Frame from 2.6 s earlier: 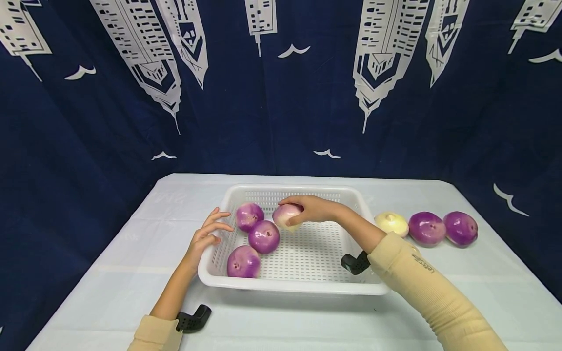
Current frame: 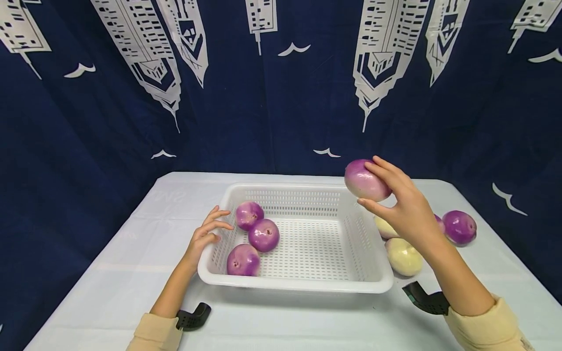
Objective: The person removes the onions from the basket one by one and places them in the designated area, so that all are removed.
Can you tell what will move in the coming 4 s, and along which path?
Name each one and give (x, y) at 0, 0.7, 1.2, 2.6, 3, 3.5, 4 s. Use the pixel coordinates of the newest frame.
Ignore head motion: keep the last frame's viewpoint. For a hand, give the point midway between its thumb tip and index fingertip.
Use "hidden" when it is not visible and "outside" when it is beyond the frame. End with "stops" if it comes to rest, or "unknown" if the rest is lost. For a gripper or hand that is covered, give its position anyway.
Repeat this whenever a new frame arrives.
pale purple and white onion: (368, 180) (429, 195) (451, 219) (441, 259) stops
right hand: (368, 183) (430, 197) (451, 216) (440, 251) (441, 253) (441, 250) (440, 242)

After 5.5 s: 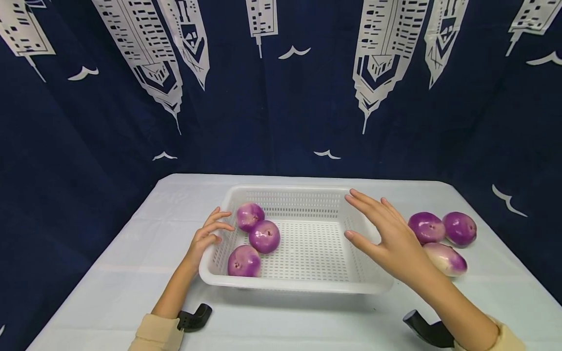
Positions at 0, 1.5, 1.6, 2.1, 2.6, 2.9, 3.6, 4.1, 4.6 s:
right hand: (352, 215) (288, 186) (285, 187) (272, 199) (268, 219) (266, 225) (264, 235) stops

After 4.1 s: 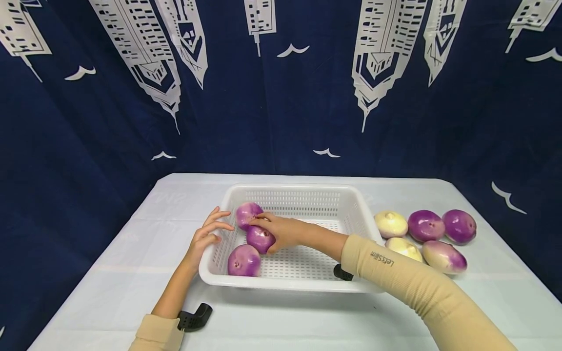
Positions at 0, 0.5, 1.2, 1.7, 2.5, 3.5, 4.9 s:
oval purple onion: (262, 237) (261, 236) (265, 230) (269, 216) (275, 203) (318, 180) (430, 201)
right hand: (263, 239) (263, 238) (267, 232) (269, 218) (275, 203) (321, 179) (436, 199)

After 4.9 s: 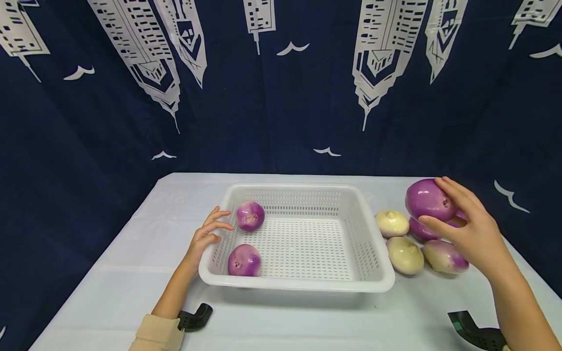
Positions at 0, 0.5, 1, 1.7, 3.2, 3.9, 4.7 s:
oval purple onion: (431, 201) (464, 214) (494, 236) (488, 255) (486, 264) stops
right hand: (438, 199) (471, 208) (500, 227) (494, 243) (485, 240) (460, 232) (380, 236)

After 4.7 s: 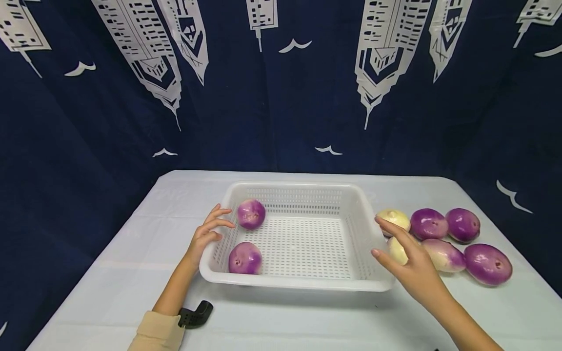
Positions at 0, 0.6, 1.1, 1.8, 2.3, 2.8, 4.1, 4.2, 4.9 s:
round purple onion: (245, 260) (245, 260) (245, 260) (245, 260) (245, 260) (245, 260) (245, 261) (245, 261) (244, 244)
right hand: (382, 235) (325, 235) (288, 234) (257, 233) (250, 241) (245, 248) (242, 261) (242, 260) (242, 238)

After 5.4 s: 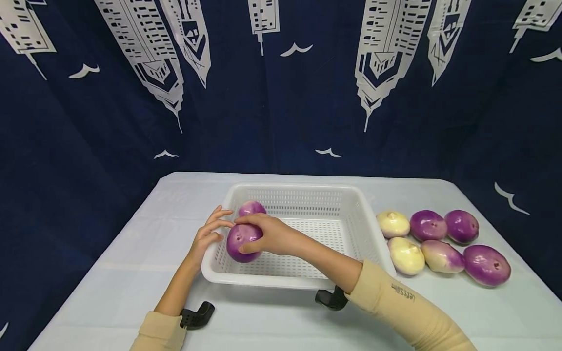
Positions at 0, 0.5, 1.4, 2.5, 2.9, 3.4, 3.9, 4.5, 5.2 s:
round purple onion: (246, 243) (249, 242) (291, 214) (360, 235) (385, 245) (416, 259) (424, 283) (421, 294) (422, 288)
right hand: (245, 235) (250, 233) (297, 207) (370, 226) (398, 237) (430, 251) (437, 272) (431, 280) (435, 277)

